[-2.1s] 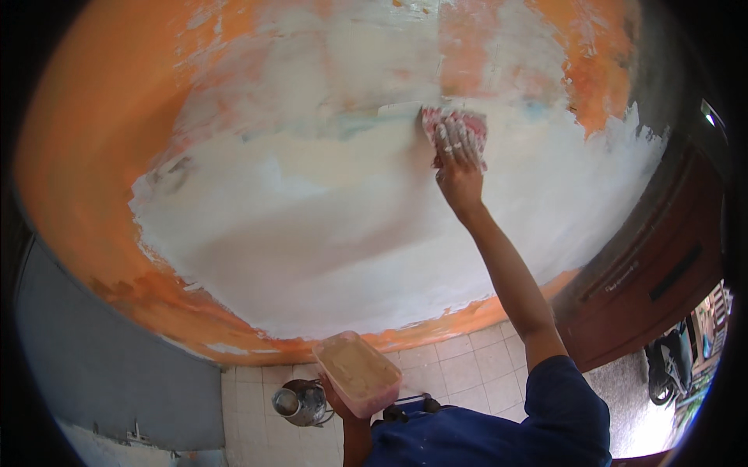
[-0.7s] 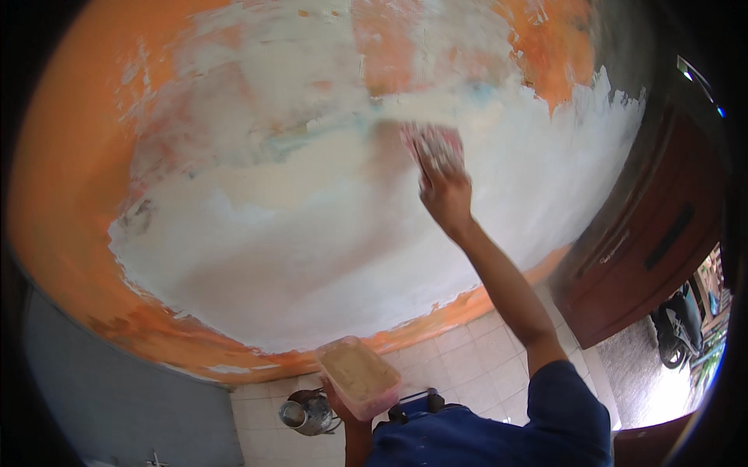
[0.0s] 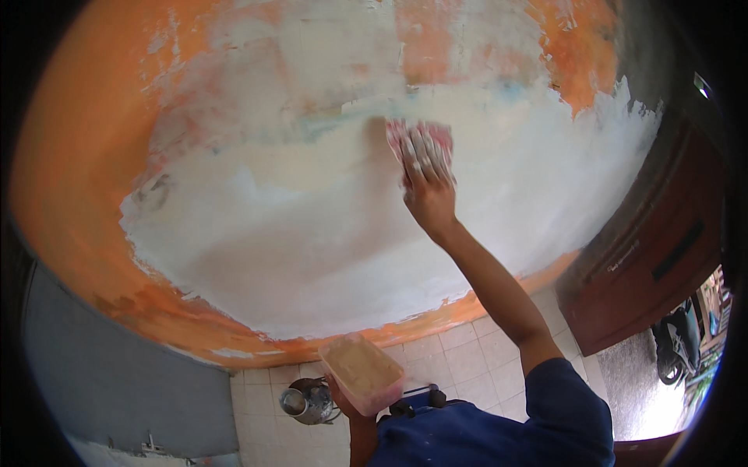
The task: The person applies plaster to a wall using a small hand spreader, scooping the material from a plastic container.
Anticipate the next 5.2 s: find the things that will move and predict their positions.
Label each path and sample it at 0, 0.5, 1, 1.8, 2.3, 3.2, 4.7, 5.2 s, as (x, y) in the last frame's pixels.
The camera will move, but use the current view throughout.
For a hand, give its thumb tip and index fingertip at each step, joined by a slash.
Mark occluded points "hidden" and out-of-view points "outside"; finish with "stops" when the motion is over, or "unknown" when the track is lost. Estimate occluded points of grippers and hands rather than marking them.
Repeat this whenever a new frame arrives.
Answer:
red plastic hand spreader: (421, 142) (410, 195) (444, 112) (416, 150) (433, 207) (421, 137) (430, 149) (428, 210)
rectangular plastic plaster container: (362, 372) (361, 370) (359, 371) (361, 365) (369, 367) (359, 373) (364, 367) (375, 363)
right hand: (409, 176)/(404, 141) (403, 224)/(394, 201) (444, 141)/(431, 109) (405, 179)/(398, 153) (446, 232)/(434, 202) (416, 175)/(402, 137) (422, 183)/(414, 148) (422, 236)/(412, 213)

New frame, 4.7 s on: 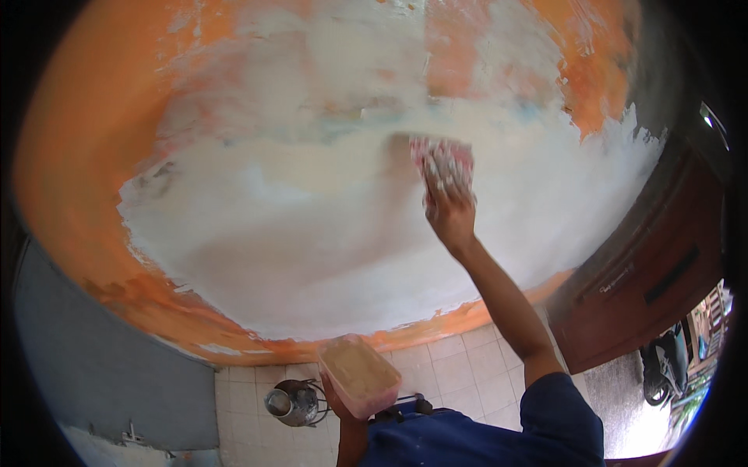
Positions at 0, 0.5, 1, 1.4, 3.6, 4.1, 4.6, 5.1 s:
red plastic hand spreader: (442, 161) (432, 221) (428, 116) (431, 185) (374, 229) (352, 135) (358, 180) (346, 213)
rectangular plastic plaster container: (359, 375) (368, 371) (366, 375) (363, 378) (344, 383) (343, 388) (323, 397) (332, 391)
left hand: (323, 372)/(340, 350) (330, 371)/(347, 353) (331, 370)/(350, 352) (325, 374)/(345, 355) (306, 383)/(324, 365) (304, 390)/(322, 370) (293, 395)/(310, 374) (297, 392)/(313, 371)
right hand: (430, 194)/(427, 159) (423, 247)/(415, 223) (419, 148)/(410, 114) (420, 215)/(411, 184) (361, 255)/(356, 233) (341, 169)/(331, 135) (348, 209)/(337, 177) (328, 240)/(324, 217)

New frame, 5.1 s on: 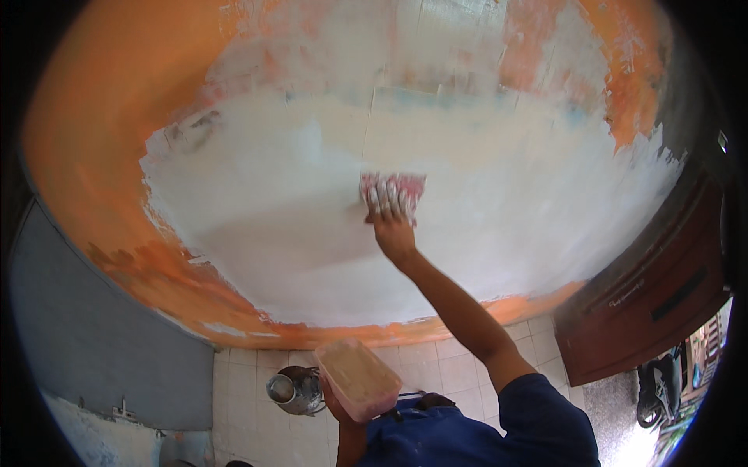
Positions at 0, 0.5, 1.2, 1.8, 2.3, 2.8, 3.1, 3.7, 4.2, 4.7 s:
red plastic hand spreader: (393, 193) (403, 151) (377, 252) (429, 165) (420, 236) (399, 202) (415, 235) (428, 189) (488, 105) (437, 204)
right hand: (370, 219)/(370, 193) (389, 182)/(384, 148) (357, 275)/(360, 248) (418, 192)/(409, 165) (413, 261)/(404, 238) (380, 227)/(378, 204) (404, 257)/(399, 233) (413, 212)/(410, 187) (465, 136)/(466, 99) (428, 230)/(423, 202)

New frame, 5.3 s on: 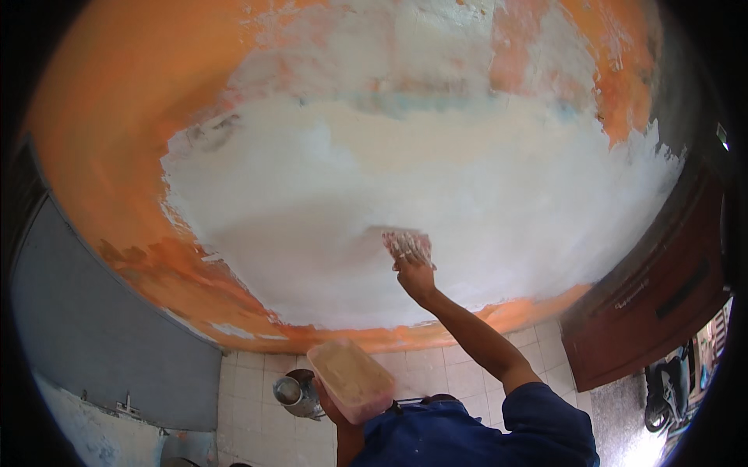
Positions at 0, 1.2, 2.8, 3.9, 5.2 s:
red plastic hand spreader: (408, 245) (373, 206) (361, 214) (381, 95) (423, 344)
rectangular plastic plaster container: (351, 379) (351, 379) (349, 378) (343, 376) (404, 365)
left hand: (316, 380)/(334, 360) (315, 381)/(334, 356) (312, 384)/(327, 360) (307, 379)/(326, 353) (361, 363)/(385, 343)
right hand: (399, 263)/(391, 240) (354, 231)/(354, 203) (337, 241)/(337, 212) (355, 126)/(355, 94) (437, 371)/(430, 360)

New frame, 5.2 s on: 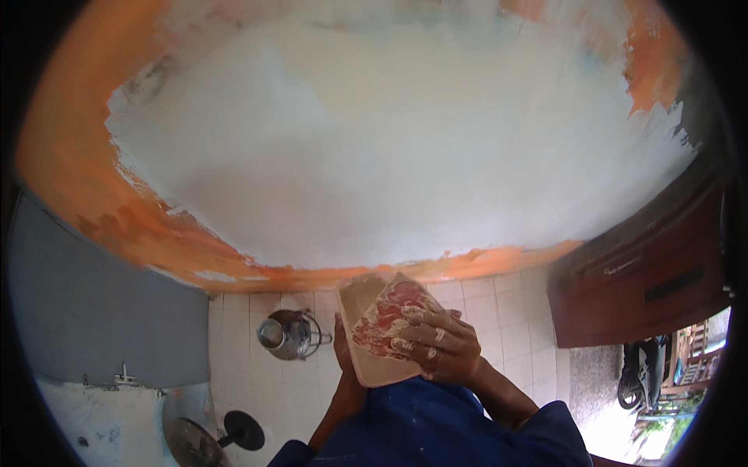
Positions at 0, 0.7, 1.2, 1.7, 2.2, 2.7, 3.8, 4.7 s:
red plastic hand spreader: (395, 318) (447, 325) (459, 319) (471, 296) (460, 327) (452, 323) (425, 328) (437, 329)
rectangular plastic plaster container: (376, 329) (425, 329) (430, 326) (426, 335) (430, 338) (432, 337) (428, 344) (424, 337)
left hand: (328, 326)/(356, 303) (370, 318)/(399, 300) (385, 309)/(412, 294) (375, 314)/(408, 297) (379, 319)/(406, 306) (381, 321)/(410, 306) (381, 330)/(399, 318) (374, 328)/(399, 311)
right hand: (410, 350)/(402, 339) (461, 359)/(463, 346) (478, 338)/(475, 328) (495, 290)/(487, 284) (480, 318)/(476, 306) (471, 319)/(472, 313) (437, 345)/(443, 317) (447, 352)/(459, 318)

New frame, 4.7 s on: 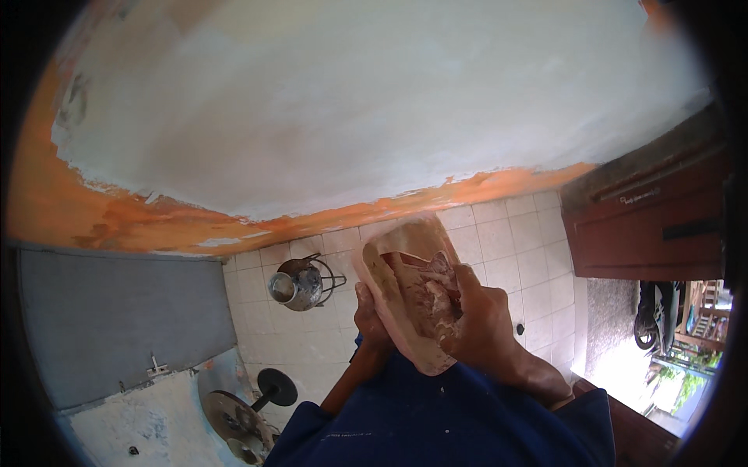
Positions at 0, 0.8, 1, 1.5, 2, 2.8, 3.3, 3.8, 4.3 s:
red plastic hand spreader: (421, 292) (454, 290) (456, 287) (427, 292) (421, 292) (428, 298) (461, 266) (469, 280) (467, 276)
left hand: (354, 288)/(381, 265) (358, 288)/(384, 264) (353, 289)/(382, 261) (373, 289)/(386, 263) (363, 291)/(396, 263) (365, 285)/(393, 264) (358, 275)/(391, 249) (349, 269)/(380, 245) (351, 274)/(377, 248)
right hand: (435, 319)/(447, 276) (476, 288)/(480, 280) (478, 288)/(481, 281) (447, 324)/(454, 277) (429, 311)/(436, 275) (443, 307)/(444, 277) (488, 261)/(484, 258) (496, 297)/(506, 278) (497, 300)/(504, 277)

